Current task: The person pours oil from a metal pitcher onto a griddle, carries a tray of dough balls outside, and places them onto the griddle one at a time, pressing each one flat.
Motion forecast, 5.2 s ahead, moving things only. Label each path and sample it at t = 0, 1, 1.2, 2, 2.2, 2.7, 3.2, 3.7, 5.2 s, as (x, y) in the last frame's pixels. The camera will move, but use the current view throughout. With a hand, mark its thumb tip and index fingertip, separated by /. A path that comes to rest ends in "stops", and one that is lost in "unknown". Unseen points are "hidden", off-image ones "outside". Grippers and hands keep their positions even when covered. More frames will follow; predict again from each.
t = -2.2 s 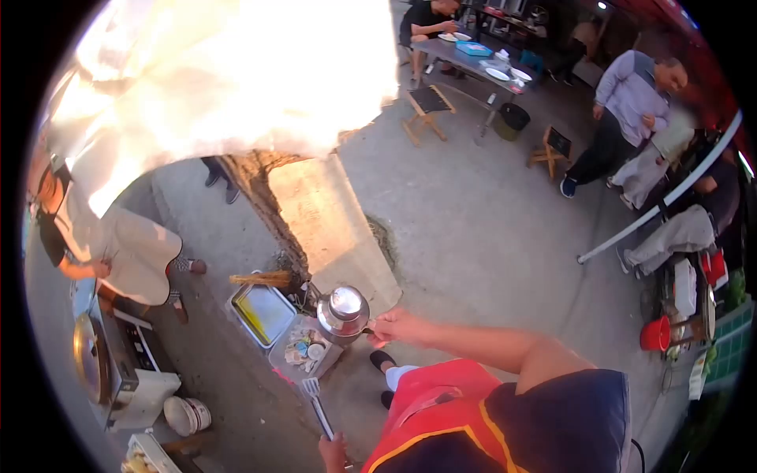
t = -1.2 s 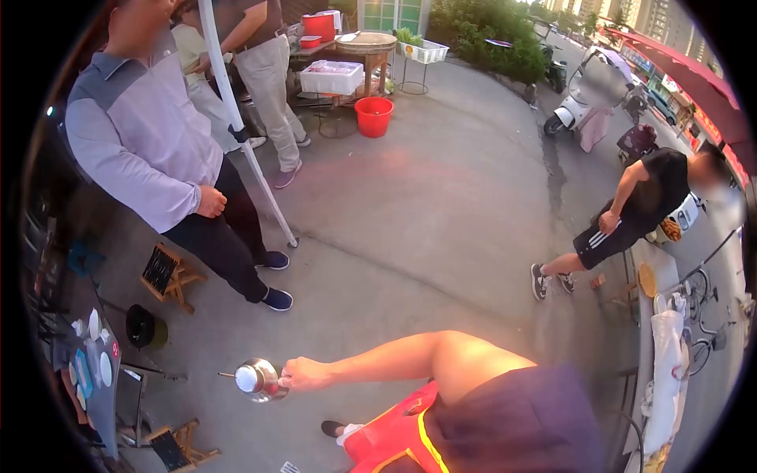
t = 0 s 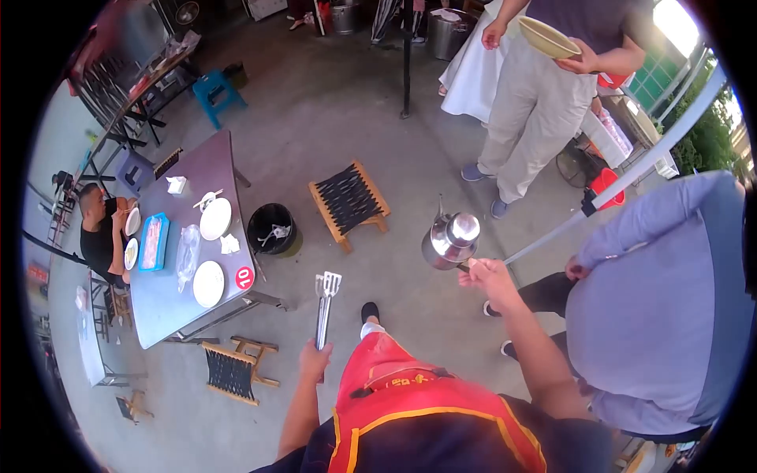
metal oil pitcher: (452, 241) (366, 22) (348, 10) (259, 5) (252, 1) outside outside outside outside
slotted metal tongs: (324, 317) (297, 121) (280, 70) (228, 40) (225, 29) (219, 27) (219, 16) (216, 28) outside
left hand: (331, 345)/(323, 350) (309, 123)/(309, 129) (289, 71)/(288, 77) (233, 38)/(232, 42) (228, 27)/(228, 31) (222, 26)/(221, 28) (221, 16)/(220, 18) (218, 27)/(217, 28) outside
right hand: (472, 261)/(474, 279) (375, 24)/(377, 29) (355, 11)/(357, 15) (265, 3)/(266, 4) outside/(257, 0) outside outside outside outside

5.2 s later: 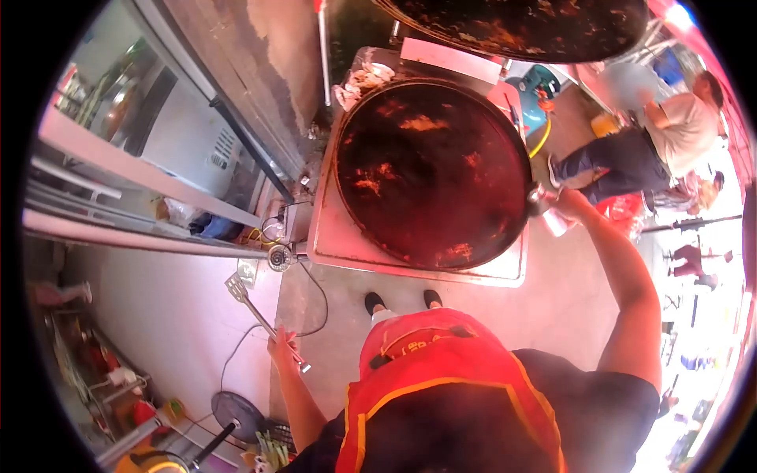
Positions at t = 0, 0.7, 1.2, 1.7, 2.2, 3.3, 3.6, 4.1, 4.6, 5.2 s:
metal oil pitcher: (551, 209) (476, 143) (545, 235) (499, 184) (496, 202) (610, 229) (641, 310) (660, 343) (676, 333) (695, 303)
slotted metal tongs: (265, 323) (258, 335) (267, 304) (258, 310) (259, 308) (348, 244) (565, 271) (644, 270) (675, 275) (690, 263)
left hand: (281, 327)/(283, 331) (272, 337)/(273, 342) (281, 306)/(283, 313) (273, 314)/(274, 319) (275, 311)/(276, 315) (373, 283)/(363, 269) (562, 293)/(555, 296) (639, 283)/(636, 279) (672, 280)/(670, 277) (688, 265)/(687, 263)
right hand: (544, 196)/(557, 210) (481, 149)/(486, 157) (544, 221)/(556, 234) (509, 187)/(516, 203) (515, 207)/(517, 220) (610, 257)/(593, 254) (639, 324)/(628, 327) (657, 352)/(652, 351) (674, 338)/(671, 337) (694, 306)/(692, 305)

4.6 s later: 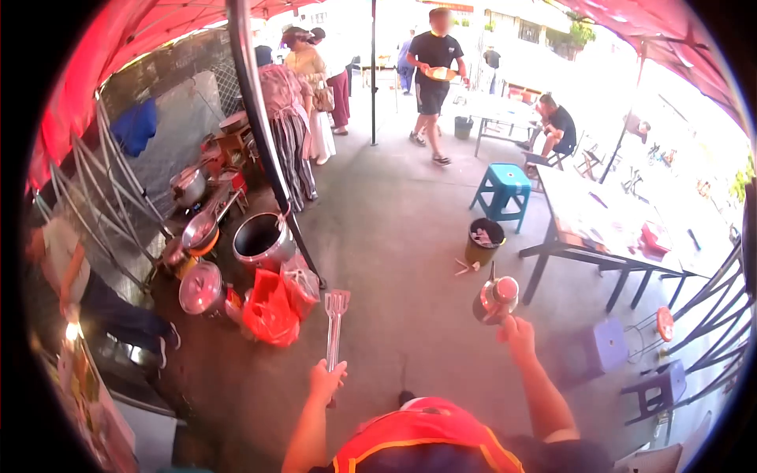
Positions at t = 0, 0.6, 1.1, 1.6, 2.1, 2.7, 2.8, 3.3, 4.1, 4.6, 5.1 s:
metal oil pitcher: (496, 300) (431, 135) (418, 94) (406, 70) (410, 62) (433, 63) (435, 62) (445, 61) (463, 69) (471, 88) (471, 92)
slotted metal tongs: (334, 341) (350, 154) (359, 112) (380, 77) (389, 67) (404, 61) (404, 60) (419, 54) (435, 62) (437, 70) (442, 70)
left hand: (344, 365)/(337, 368) (352, 164)/(347, 168) (363, 116)/(360, 119) (383, 80)/(381, 82) (391, 69)/(389, 71) (405, 62)/(403, 63) (405, 61)/(404, 62) (420, 55)/(419, 57) (435, 63)/(434, 63) (437, 70)/(437, 70) (443, 70)/(442, 70)
right hand: (509, 314)/(504, 326) (435, 137)/(432, 143) (422, 94)/(420, 98) (409, 71)/(409, 74) (412, 62)/(411, 65) (433, 63)/(432, 65) (435, 61)/(434, 63) (445, 61)/(444, 62) (462, 69)/(461, 69) (469, 88)/(468, 88) (470, 89)/(470, 90)

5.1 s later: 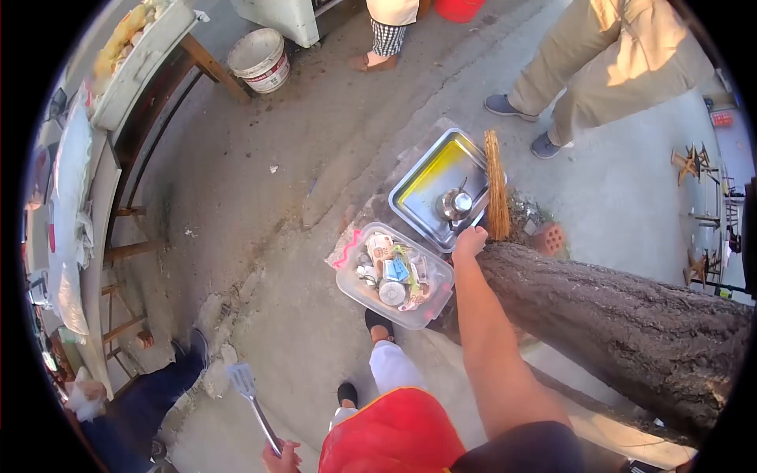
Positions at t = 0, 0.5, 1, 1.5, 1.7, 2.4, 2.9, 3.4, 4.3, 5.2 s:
slotted metal tongs: (261, 417) outside outside outside outside outside outside outside outside outside
left hand: (288, 441)/(293, 444) outside outside outside outside outside outside outside outside/(627, 472) outside
right hand: (466, 229)/(467, 228) outside outside outside outside outside outside outside outside outside

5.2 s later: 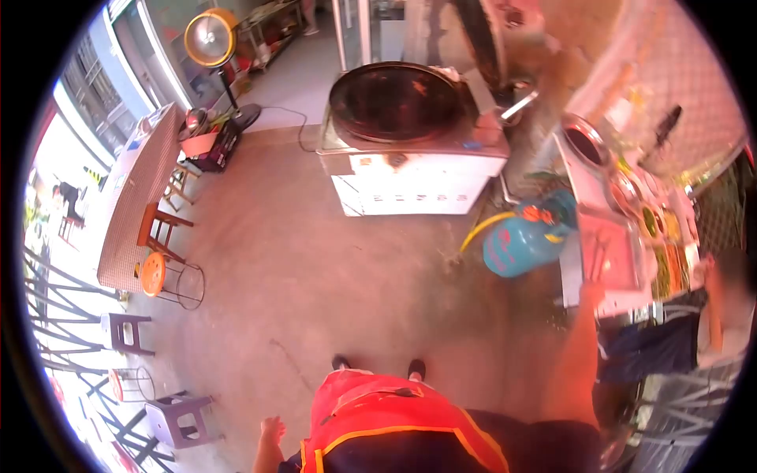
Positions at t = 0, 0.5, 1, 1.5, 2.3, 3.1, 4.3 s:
slotted metal tongs: (597, 260) (562, 191) hidden hidden hidden hidden hidden
left hand: (281, 416)/(281, 419) (255, 244)/(255, 249) (224, 174)/(223, 178) (233, 116)/(234, 118) (260, 60)/(260, 62) outside outside
right hand: (587, 280)/(593, 284) (482, 225)/(493, 216) (301, 61)/(303, 53) (276, 40)/(277, 36) (308, 7)/(309, 5) outside outside

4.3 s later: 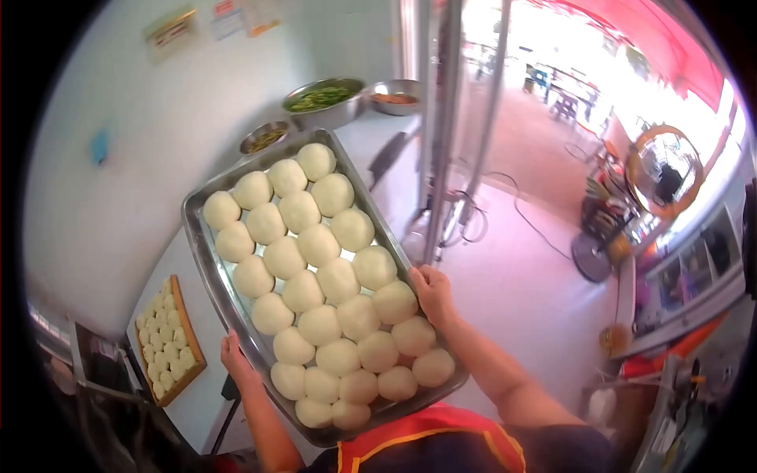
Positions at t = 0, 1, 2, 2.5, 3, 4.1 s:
metal tray of dough balls: (323, 284) (579, 219) (561, 101) (584, 100) (601, 107) (636, 138)
dough ball: (433, 368) (604, 303) (578, 129) (594, 122) (603, 115) (633, 131)
left hand: (233, 328)/(240, 344) (531, 189)/(527, 198) (534, 86)/(532, 89) (566, 84)/(565, 86) (591, 93)/(589, 93) (633, 125)/(631, 126)
right hand: (414, 272)/(415, 281) (623, 255)/(623, 264) (588, 116)/(587, 120) (604, 114)/(603, 115) (617, 119)/(615, 119) (647, 147)/(646, 149)

